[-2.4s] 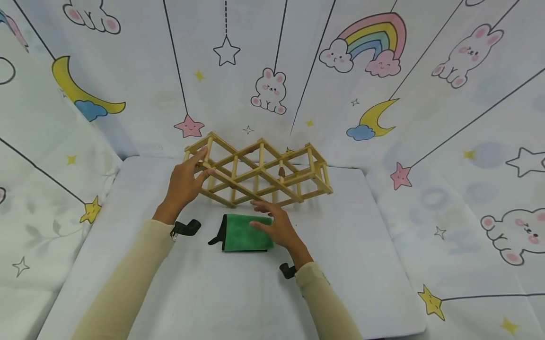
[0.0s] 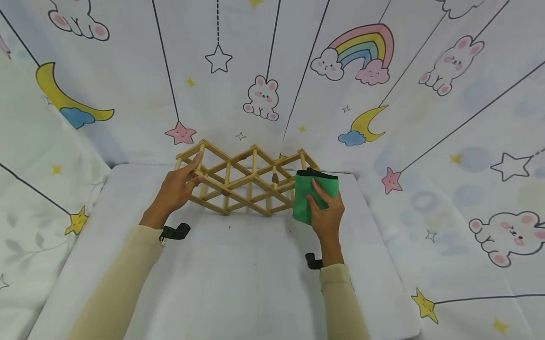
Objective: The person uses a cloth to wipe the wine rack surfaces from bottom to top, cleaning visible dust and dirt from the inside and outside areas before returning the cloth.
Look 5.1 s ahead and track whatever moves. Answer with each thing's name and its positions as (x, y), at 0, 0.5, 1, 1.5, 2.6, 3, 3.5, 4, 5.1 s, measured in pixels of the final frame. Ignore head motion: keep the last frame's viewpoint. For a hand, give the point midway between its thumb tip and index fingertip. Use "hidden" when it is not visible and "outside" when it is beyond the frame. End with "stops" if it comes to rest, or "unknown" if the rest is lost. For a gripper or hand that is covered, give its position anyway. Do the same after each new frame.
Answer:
green cloth with black trim: (313, 196) (330, 216) (325, 218) (294, 201) (280, 213) (270, 207) (267, 200) (266, 198) (246, 206)
right hand: (312, 187) (329, 204) (324, 204) (298, 192) (277, 198) (267, 196) (270, 186) (267, 187) (243, 194)

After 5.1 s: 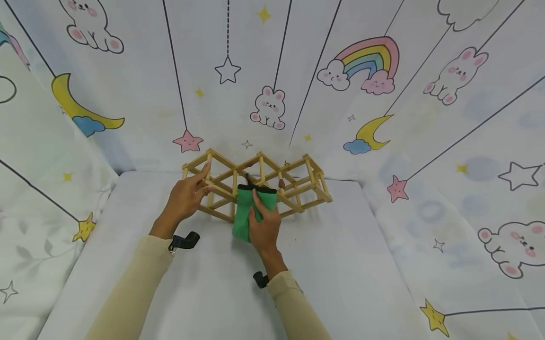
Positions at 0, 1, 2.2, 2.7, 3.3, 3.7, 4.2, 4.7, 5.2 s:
green cloth with black trim: (254, 213) (241, 221) (193, 221) (215, 226) (229, 231) (216, 235) (234, 237) (230, 242) (255, 232)
left hand: (211, 175) (205, 160) (215, 164) stops
right hand: (251, 201) (240, 203) (186, 209) (205, 215) (225, 218) (210, 222) (227, 224) (227, 229) (250, 218)

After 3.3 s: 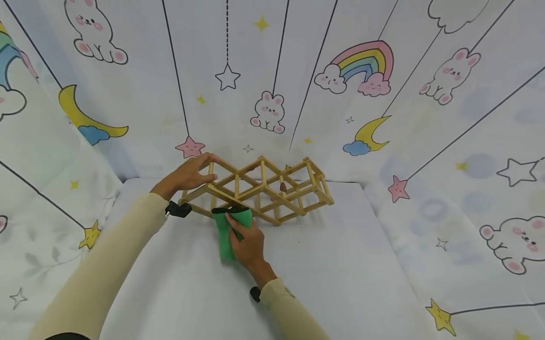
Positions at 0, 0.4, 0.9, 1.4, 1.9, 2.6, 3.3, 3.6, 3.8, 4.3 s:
green cloth with black trim: (232, 233) (219, 238) (237, 240) (233, 245) (257, 234) (266, 233) (242, 240) (266, 221) (274, 224) (267, 231)
right hand: (227, 221) (213, 226) (230, 227) (230, 232) (252, 221) (264, 221) (242, 226) (264, 213) (271, 215) (269, 216)

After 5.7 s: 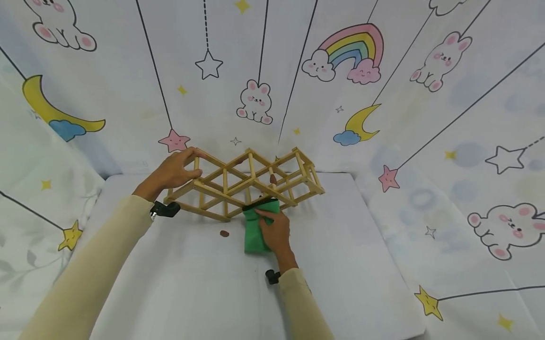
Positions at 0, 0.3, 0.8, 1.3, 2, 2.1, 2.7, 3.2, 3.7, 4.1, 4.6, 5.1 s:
green cloth with black trim: (261, 226) (280, 232) (284, 227) (283, 217) (290, 217) (298, 221) (302, 219) (306, 218) (307, 186) (309, 195) (315, 222) (333, 235)
wooden lattice wine rack: (248, 185) (247, 185) (248, 186) (248, 185) (248, 186) (247, 185) (249, 186) (248, 187) (248, 185) (248, 193) (246, 215) (246, 218)
left hand: (204, 166) (203, 165) (203, 165) (203, 166) (203, 166) (203, 166) (204, 166) (204, 164) (200, 178) (197, 183) (189, 209) (190, 216)
right hand: (262, 216) (281, 219) (285, 216) (279, 207) (291, 205) (297, 208) unknown

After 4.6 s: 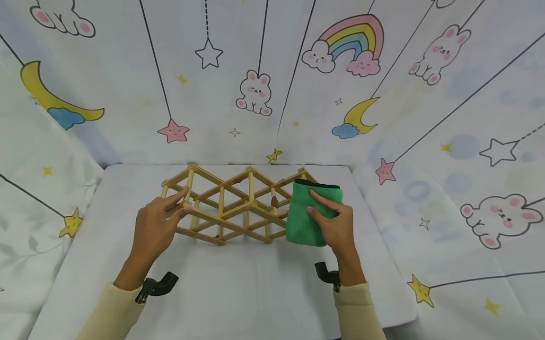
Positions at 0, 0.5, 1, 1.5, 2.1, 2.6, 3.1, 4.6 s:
green cloth with black trim: (313, 212) (331, 225) (340, 221) (322, 182) (339, 193) (342, 201) (344, 196) (278, 188)
right hand: (311, 200) (329, 211) (332, 211) (321, 171) (329, 185) (333, 194) (336, 187) (273, 183)

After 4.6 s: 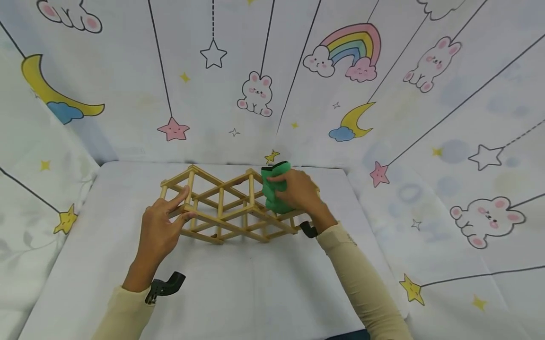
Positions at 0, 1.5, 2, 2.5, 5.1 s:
green cloth with black trim: (278, 187) (278, 186) (277, 184) (268, 176) (274, 194)
right hand: (273, 182) (274, 179) (275, 176) (268, 172) (269, 190)

